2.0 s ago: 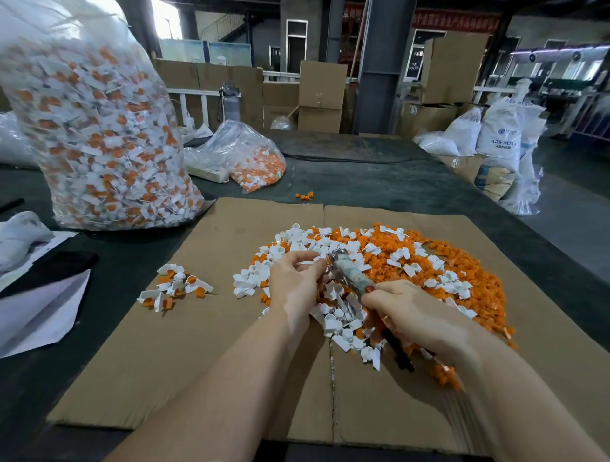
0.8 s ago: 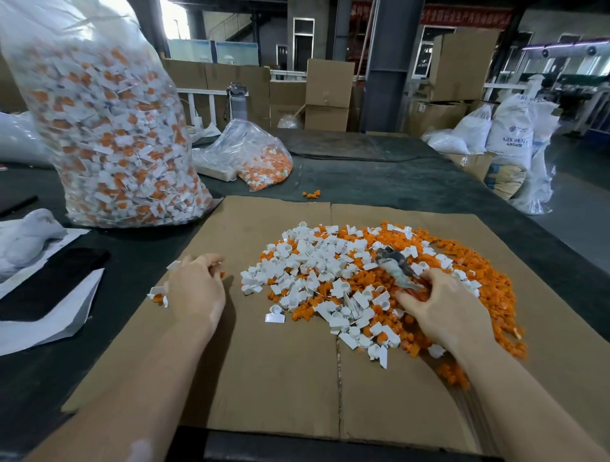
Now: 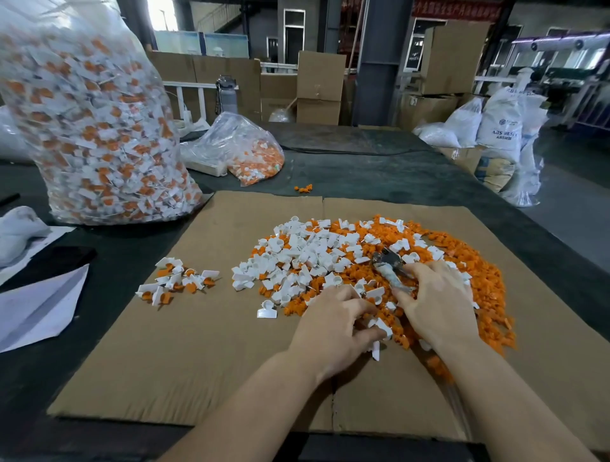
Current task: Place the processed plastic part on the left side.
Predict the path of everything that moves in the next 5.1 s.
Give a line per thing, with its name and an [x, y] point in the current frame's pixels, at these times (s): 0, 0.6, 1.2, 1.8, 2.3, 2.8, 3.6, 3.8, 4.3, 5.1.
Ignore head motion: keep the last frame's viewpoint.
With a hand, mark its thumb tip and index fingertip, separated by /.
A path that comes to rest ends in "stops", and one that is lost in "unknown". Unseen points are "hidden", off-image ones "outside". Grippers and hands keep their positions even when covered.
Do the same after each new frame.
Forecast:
left hand: [389, 322]/[380, 297] [402, 352]/[385, 328] [404, 364]/[405, 338] [357, 296]/[356, 274] [342, 285]/[338, 284] [369, 309]/[365, 298] [365, 313]/[360, 310] [371, 302]/[380, 291] [379, 317]/[378, 310] [391, 309]/[388, 298]
right hand: [393, 281]/[405, 263] [387, 335]/[398, 327] [390, 306]/[387, 309] [380, 285]/[375, 284] [374, 291]/[378, 289] [374, 291]/[378, 292] [376, 287]/[377, 285] [377, 286]/[378, 286] [379, 287]/[379, 285] [389, 281]/[385, 277]

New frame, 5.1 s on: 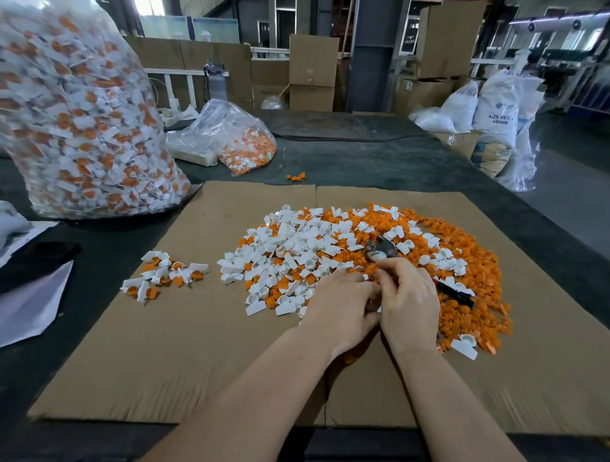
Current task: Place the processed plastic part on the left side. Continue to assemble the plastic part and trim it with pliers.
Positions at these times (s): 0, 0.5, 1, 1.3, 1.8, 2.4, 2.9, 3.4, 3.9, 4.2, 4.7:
pliers with red-black handles and taped grip: [409, 269] [409, 269] [409, 269] [409, 269] [409, 269] [409, 269] [409, 269] [409, 269] [407, 274] [377, 267] [361, 280]
small white plastic clip: hidden [338, 276] [335, 282] [332, 279] [329, 277] [331, 282] [331, 281] [327, 276] [322, 261] [318, 246] [316, 244]
small orange plastic insert: hidden hidden hidden [352, 274] [348, 275] [340, 285] [339, 285] hidden hidden hidden hidden
left hand: [384, 298]/[382, 287] [342, 274]/[350, 255] [338, 280]/[339, 263] [338, 277]/[334, 277] [332, 275]/[332, 274] [333, 279]/[337, 277] [331, 278]/[337, 270] [335, 273]/[331, 271] [331, 257]/[327, 257] [327, 245]/[324, 246] [315, 247]/[315, 248]
right hand: [382, 270]/[378, 265] [375, 272]/[371, 265] [368, 274]/[364, 269] [362, 276]/[361, 271] [349, 279]/[352, 285] [342, 289]/[349, 299] [341, 290]/[339, 273] [354, 277]/[364, 255] [392, 271]/[419, 268] [363, 258]/[369, 281] [356, 279]/[357, 298]

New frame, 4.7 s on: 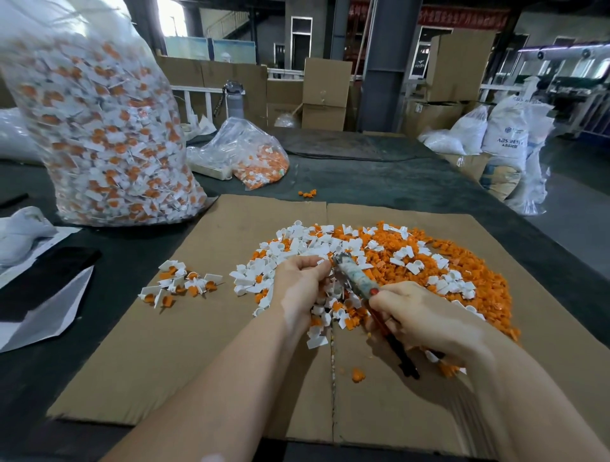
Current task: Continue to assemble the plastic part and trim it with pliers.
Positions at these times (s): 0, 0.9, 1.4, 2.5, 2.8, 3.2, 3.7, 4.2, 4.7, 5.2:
pliers with red-black handles and taped grip: [372, 298] [403, 291] [408, 293] stops
small white plastic clip: [329, 261] [331, 278] [341, 292] [314, 288] [213, 281] [199, 301] stops
small orange plastic insert: hidden hidden [343, 295] [315, 290] [284, 293] [246, 297] [202, 301] stops
small white plastic clip: hidden hidden hidden hidden hidden hidden [325, 319] [342, 298] [340, 305] [347, 309]
small orange plastic insert: hidden hidden hidden hidden hidden hidden hidden [361, 303] [349, 304] [351, 311]
left hand: [327, 263]/[326, 264] [326, 278]/[333, 268] [332, 287]/[346, 282] [317, 288]/[325, 275] [215, 275]/[214, 275] [262, 287]/[264, 282] [328, 322]/[328, 316] [342, 294]/[346, 283] [339, 301]/[341, 301] [347, 306]/[351, 311]
right hand: [366, 296]/[367, 316] [374, 298]/[408, 282] [353, 306]/[347, 289] [366, 305]/[358, 299] [362, 309]/[358, 305] [365, 315]/[357, 311] [349, 322]/[355, 323] [365, 303]/[359, 296] [355, 305]/[355, 311] [353, 313]/[363, 327]

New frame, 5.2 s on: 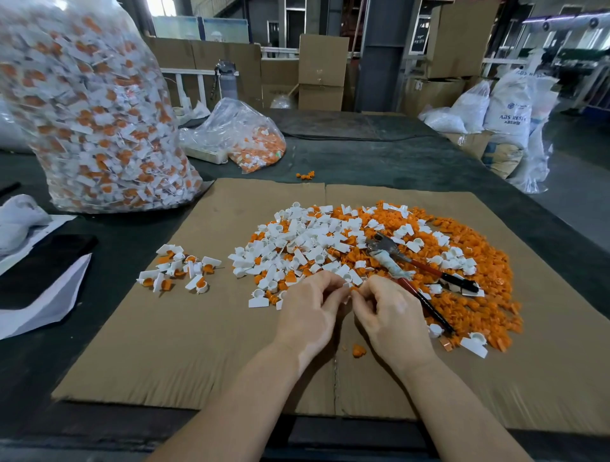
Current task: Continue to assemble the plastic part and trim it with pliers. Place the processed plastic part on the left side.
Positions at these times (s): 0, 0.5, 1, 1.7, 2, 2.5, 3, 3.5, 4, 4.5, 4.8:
pliers with red-black handles and taped grip: [408, 271] [408, 271] [408, 271] [408, 258] [385, 270] [372, 281] [371, 283] [405, 269] stops
small white plastic clip: [347, 288] [340, 280] [339, 279] [334, 273] [324, 249] [323, 247] [323, 250] [334, 268] [339, 272] stops
small orange plastic insert: [352, 290] [347, 286] hidden hidden hidden hidden hidden hidden hidden hidden [341, 281]
left hand: [347, 284]/[351, 290] [336, 278]/[343, 276] [344, 281]/[343, 279] [339, 277]/[336, 276] [330, 252]/[329, 255] [321, 248]/[322, 252] [321, 251]/[322, 256] [326, 271]/[331, 261] [328, 269]/[337, 263] [336, 283]/[344, 264] [343, 285]/[342, 264]
right hand: [353, 292]/[364, 305] [349, 292]/[344, 274] [366, 278]/[371, 263] [397, 259]/[421, 256] [375, 268]/[388, 293] [366, 283]/[375, 307] [351, 275]/[371, 297] [388, 267]/[417, 256] [351, 283]/[347, 270] [346, 285]/[346, 286] [357, 282]/[352, 277]

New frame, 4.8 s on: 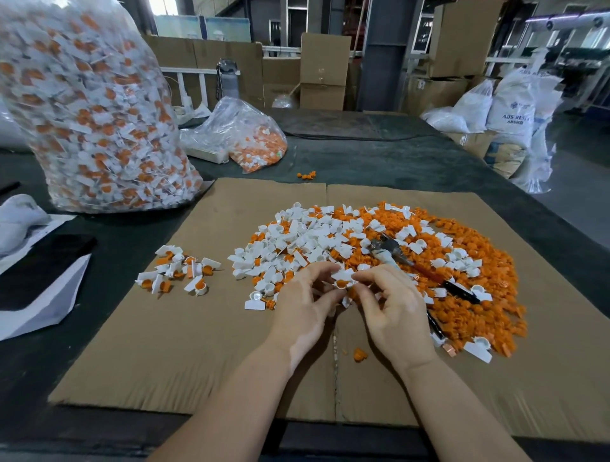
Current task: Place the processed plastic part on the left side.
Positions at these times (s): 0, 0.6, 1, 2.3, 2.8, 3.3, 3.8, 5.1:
small white plastic clip: [343, 276] [342, 277] [246, 251] hidden hidden hidden hidden hidden
small orange plastic insert: [342, 283] [343, 284] [244, 249] hidden hidden hidden hidden hidden
left hand: [344, 287]/[343, 266] [343, 282]/[347, 260] [247, 248]/[249, 244] [228, 265]/[233, 257] [177, 269]/[179, 243] [280, 309]/[282, 296] [310, 308]/[305, 297] [348, 290]/[344, 294]
right hand: [358, 284]/[354, 279] [354, 286]/[347, 280] [355, 283]/[353, 281] [356, 289]/[353, 287] [358, 290]/[355, 287] [358, 292]/[354, 288] [327, 320]/[329, 304] [376, 289]/[379, 275]

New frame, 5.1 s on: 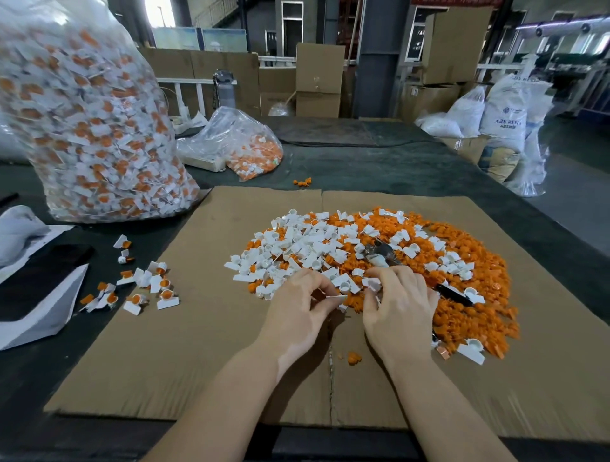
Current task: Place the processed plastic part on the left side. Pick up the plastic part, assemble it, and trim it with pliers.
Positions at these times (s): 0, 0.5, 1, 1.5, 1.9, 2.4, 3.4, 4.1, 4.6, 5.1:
pliers with red-black handles and taped grip: [403, 276] [403, 276] [403, 276] [403, 276] [403, 276] [403, 276] [404, 276] [362, 282] [365, 287] [395, 274]
small white plastic clip: [334, 296] [344, 281] [347, 286] [336, 284] [339, 289] [336, 286] [330, 270] [318, 250] [319, 254] [330, 274]
small orange plastic insert: hidden hidden [361, 284] [345, 288] [345, 291] [342, 292] hidden hidden hidden hidden
left hand: [343, 294]/[339, 298] [339, 280]/[342, 273] [347, 291]/[352, 284] [334, 285]/[337, 279] [336, 287]/[341, 285] [330, 285]/[335, 278] [336, 270]/[332, 269] [317, 253]/[314, 252] [320, 257]/[317, 256] [317, 274]/[324, 260]
right hand: [371, 293]/[373, 279] [357, 303]/[356, 295] [367, 281]/[358, 278] [348, 288]/[350, 296] [345, 295]/[352, 304] [343, 295]/[338, 277] [394, 285]/[417, 277] [354, 288]/[359, 301] [350, 282]/[365, 296] [378, 273]/[403, 255]

